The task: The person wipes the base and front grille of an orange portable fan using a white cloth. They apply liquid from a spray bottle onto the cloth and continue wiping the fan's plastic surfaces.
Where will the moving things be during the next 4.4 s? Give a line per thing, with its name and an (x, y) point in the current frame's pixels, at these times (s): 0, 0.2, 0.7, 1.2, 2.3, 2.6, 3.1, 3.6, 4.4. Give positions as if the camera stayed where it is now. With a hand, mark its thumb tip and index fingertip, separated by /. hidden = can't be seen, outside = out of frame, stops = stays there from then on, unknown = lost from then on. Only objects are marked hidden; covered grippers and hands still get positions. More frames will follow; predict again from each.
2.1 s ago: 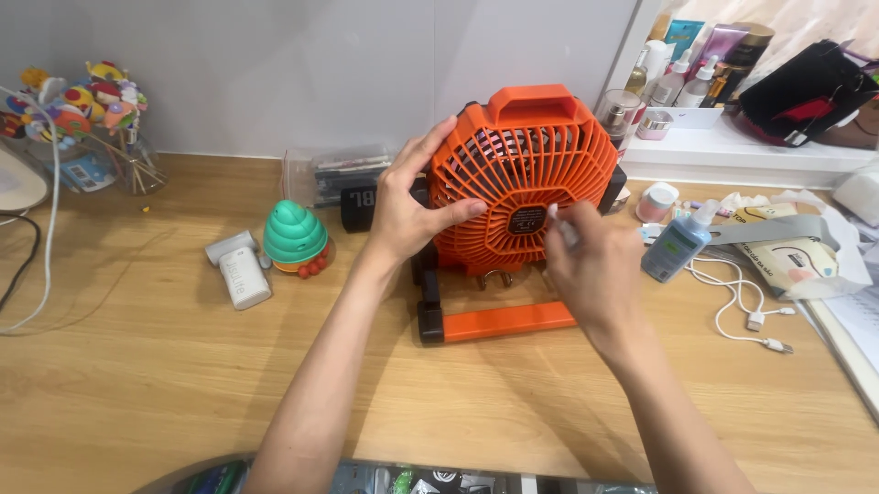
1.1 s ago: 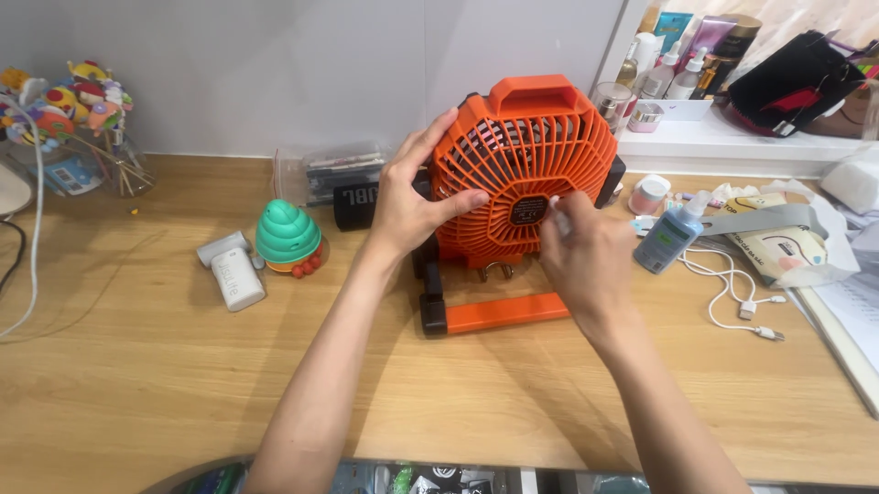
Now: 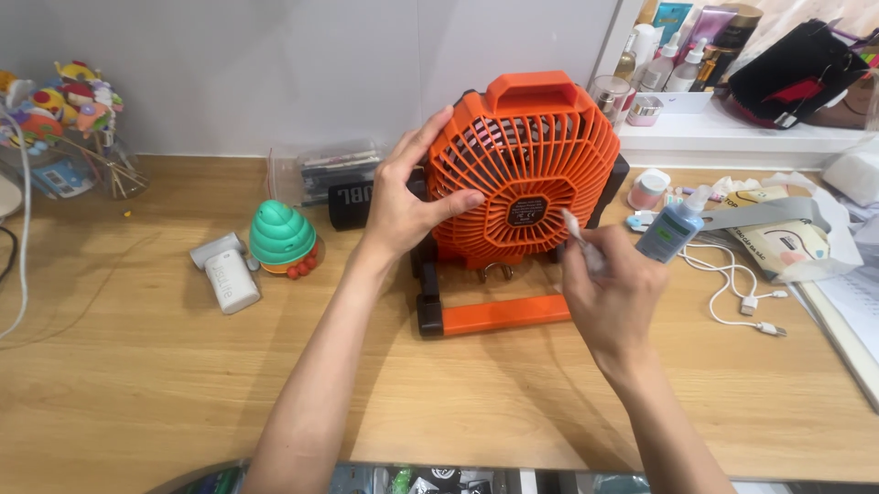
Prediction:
white cloth: (582, 240) (581, 240) (575, 243) (580, 244) (572, 242) (577, 268) (555, 238) (571, 263) (553, 235)
right hand: (575, 237)/(575, 244) (571, 237)/(573, 240) (562, 240)/(564, 242) (566, 234)/(571, 247) (558, 235)/(561, 248) (567, 257)/(572, 267) (551, 230)/(555, 242) (558, 250)/(567, 266) (549, 234)/(562, 241)

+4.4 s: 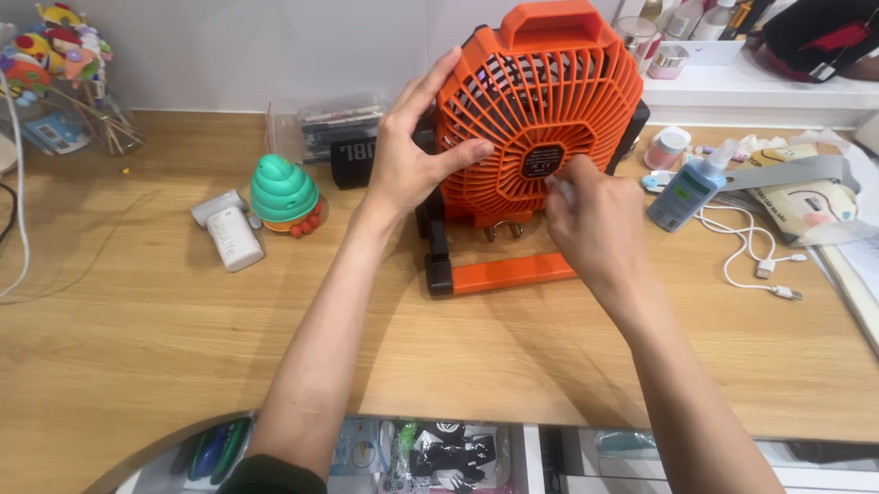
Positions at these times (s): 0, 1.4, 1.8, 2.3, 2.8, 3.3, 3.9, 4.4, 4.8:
white cloth: (563, 189) (552, 201) (549, 201) (550, 201) (559, 202) (533, 204) (544, 201) (531, 196) (547, 192)
left hand: (490, 148)/(457, 54) (472, 195)/(459, 160) (472, 192)/(457, 164) stops
right hand: (559, 188)/(572, 197) (546, 196)/(551, 196) (545, 205)/(549, 201) (543, 200)/(547, 198) (545, 197)/(556, 199) (528, 205)/(537, 201) (539, 201)/(545, 198) (525, 205)/(528, 201) (537, 188)/(545, 189)

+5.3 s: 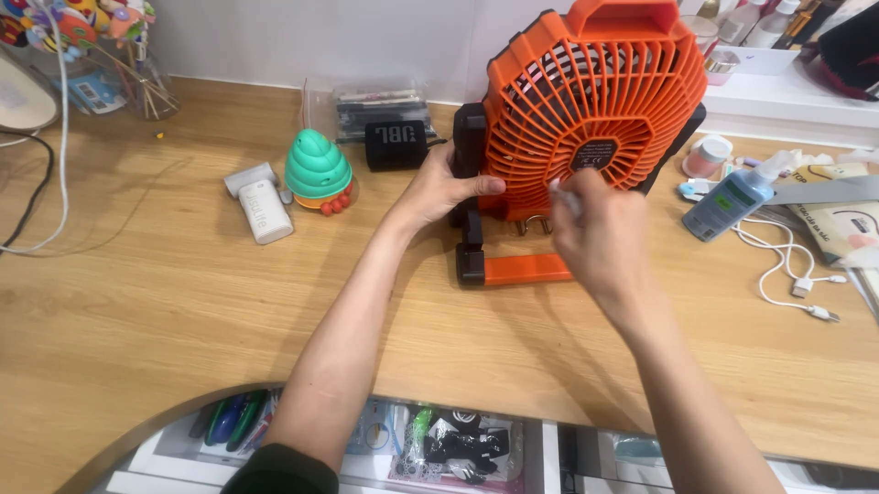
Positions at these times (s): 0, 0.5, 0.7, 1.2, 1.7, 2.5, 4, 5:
white cloth: (566, 198) (585, 189) (575, 191) (565, 199) (582, 194) (565, 192) (579, 170) (621, 266)
left hand: (514, 187)/(499, 161) (515, 189)/(496, 164) (516, 187)/(497, 164) (516, 188)/(498, 164) (514, 186)/(498, 162) (517, 186)/(497, 165) (514, 184)/(497, 164) (606, 227)/(595, 209)
right hand: (558, 198)/(564, 195) (576, 191)/(585, 191) (569, 183)/(576, 186) (554, 191)/(558, 197) (580, 194)/(575, 195) (573, 194)/(572, 186) (567, 180)/(577, 177) (596, 266)/(604, 233)

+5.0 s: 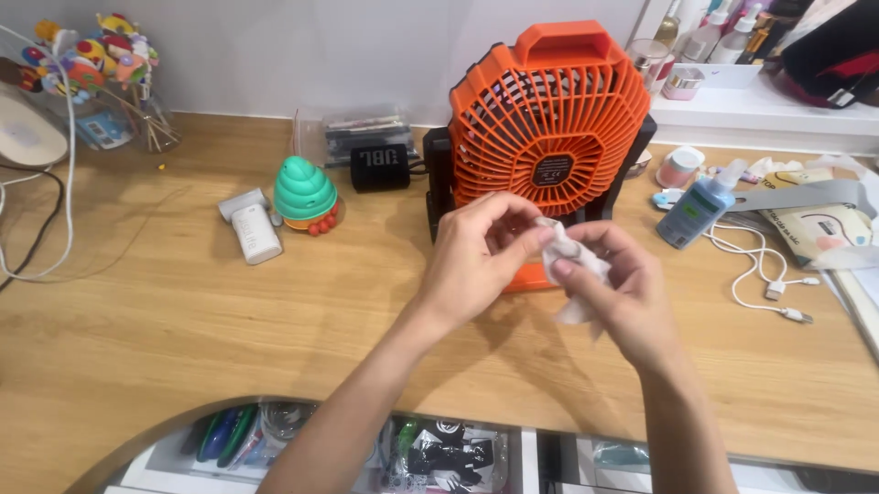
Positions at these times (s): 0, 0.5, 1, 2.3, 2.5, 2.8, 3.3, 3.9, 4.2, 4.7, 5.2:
white cloth: (574, 269) (567, 257) (558, 267) (571, 280) (560, 257) (551, 246) (559, 260) (549, 302) (549, 317) (562, 301) (575, 286)
left hand: (553, 232)/(543, 217) (538, 208)/(548, 203) (546, 216)/(556, 215) (572, 235)/(576, 228) (554, 219)/(557, 215) (541, 212)/(544, 210) (562, 230)/(560, 233) (570, 261)/(568, 249) (571, 259)/(569, 247) (557, 241)/(554, 234) (554, 232)/(551, 223)
right hand: (554, 270)/(562, 239) (553, 261)/(551, 247) (572, 251)/(565, 240) (575, 266)/(560, 252) (613, 248)/(607, 236) (577, 253)/(588, 252) (544, 259)/(573, 226) (579, 257)/(561, 256) (577, 258)/(557, 257) (561, 245)/(562, 240) (558, 234)/(543, 230)

